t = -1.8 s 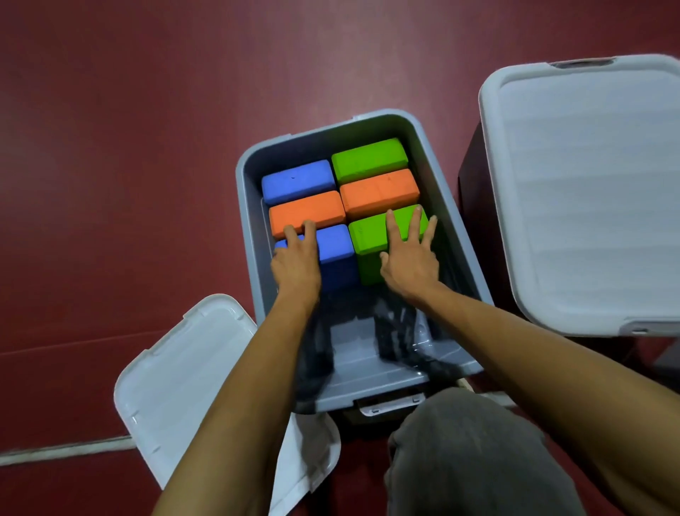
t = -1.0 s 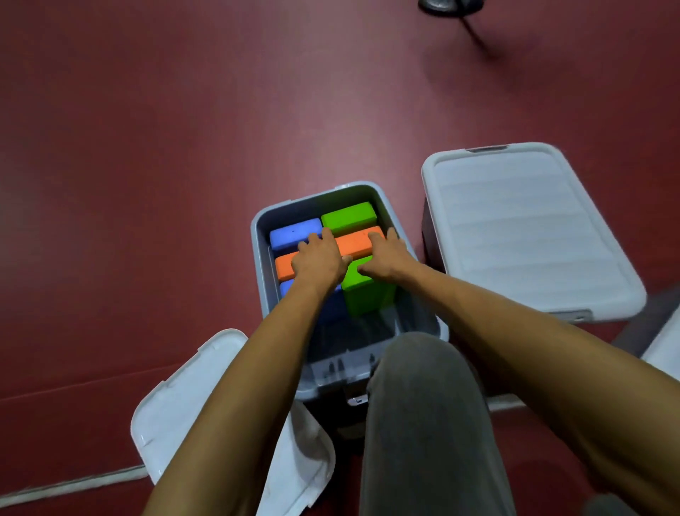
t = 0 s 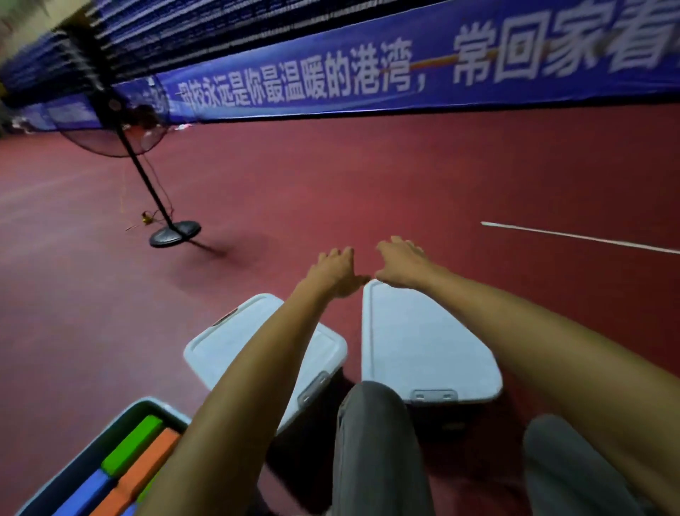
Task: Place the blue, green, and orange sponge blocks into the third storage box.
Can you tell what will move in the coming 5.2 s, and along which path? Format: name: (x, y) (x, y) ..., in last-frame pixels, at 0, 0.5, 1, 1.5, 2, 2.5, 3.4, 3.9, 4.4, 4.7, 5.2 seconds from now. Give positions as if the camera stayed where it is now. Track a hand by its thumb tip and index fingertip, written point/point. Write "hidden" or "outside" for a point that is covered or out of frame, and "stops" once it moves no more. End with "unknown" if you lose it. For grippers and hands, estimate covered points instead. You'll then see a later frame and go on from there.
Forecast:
left hand: (368, 275)/(347, 251) (577, 266)/(558, 232) outside unknown
right hand: (381, 274)/(383, 253) (591, 265)/(600, 245) outside unknown

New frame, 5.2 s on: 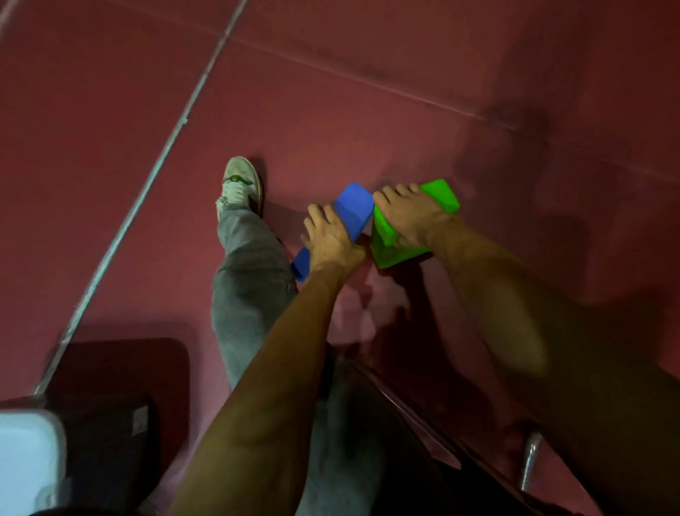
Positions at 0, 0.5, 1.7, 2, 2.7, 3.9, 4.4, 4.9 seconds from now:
blue sponge block: (335, 231) (227, 235) outside outside outside outside outside outside
green sponge block: (414, 225) (348, 191) outside outside outside outside outside outside
left hand: (361, 245)/(332, 217) (269, 252)/(234, 216) outside outside outside outside outside outside
right hand: (400, 243)/(382, 196) (339, 226)/(306, 164) outside outside outside outside outside outside

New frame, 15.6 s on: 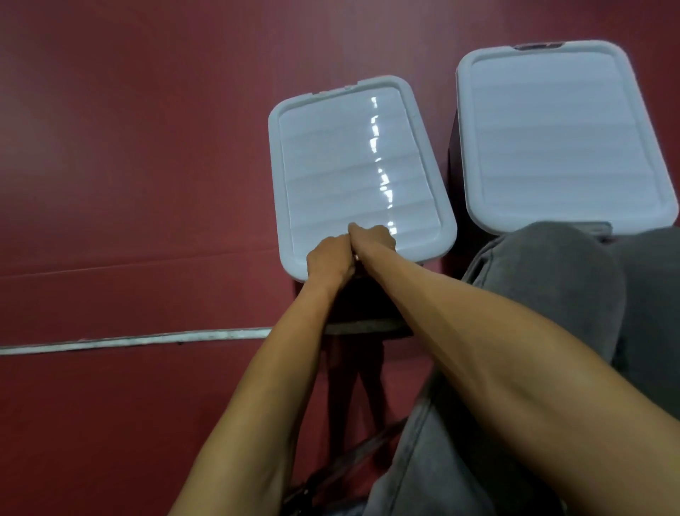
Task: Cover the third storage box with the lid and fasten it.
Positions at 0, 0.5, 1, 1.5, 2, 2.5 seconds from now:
white storage box lid: (359, 177) (363, 201) stops
left hand: (349, 255)/(348, 256) (351, 168)/(347, 135) (341, 96)/(334, 80) (337, 102)/(330, 86) (338, 103)/(324, 79) (337, 107)/(329, 93)

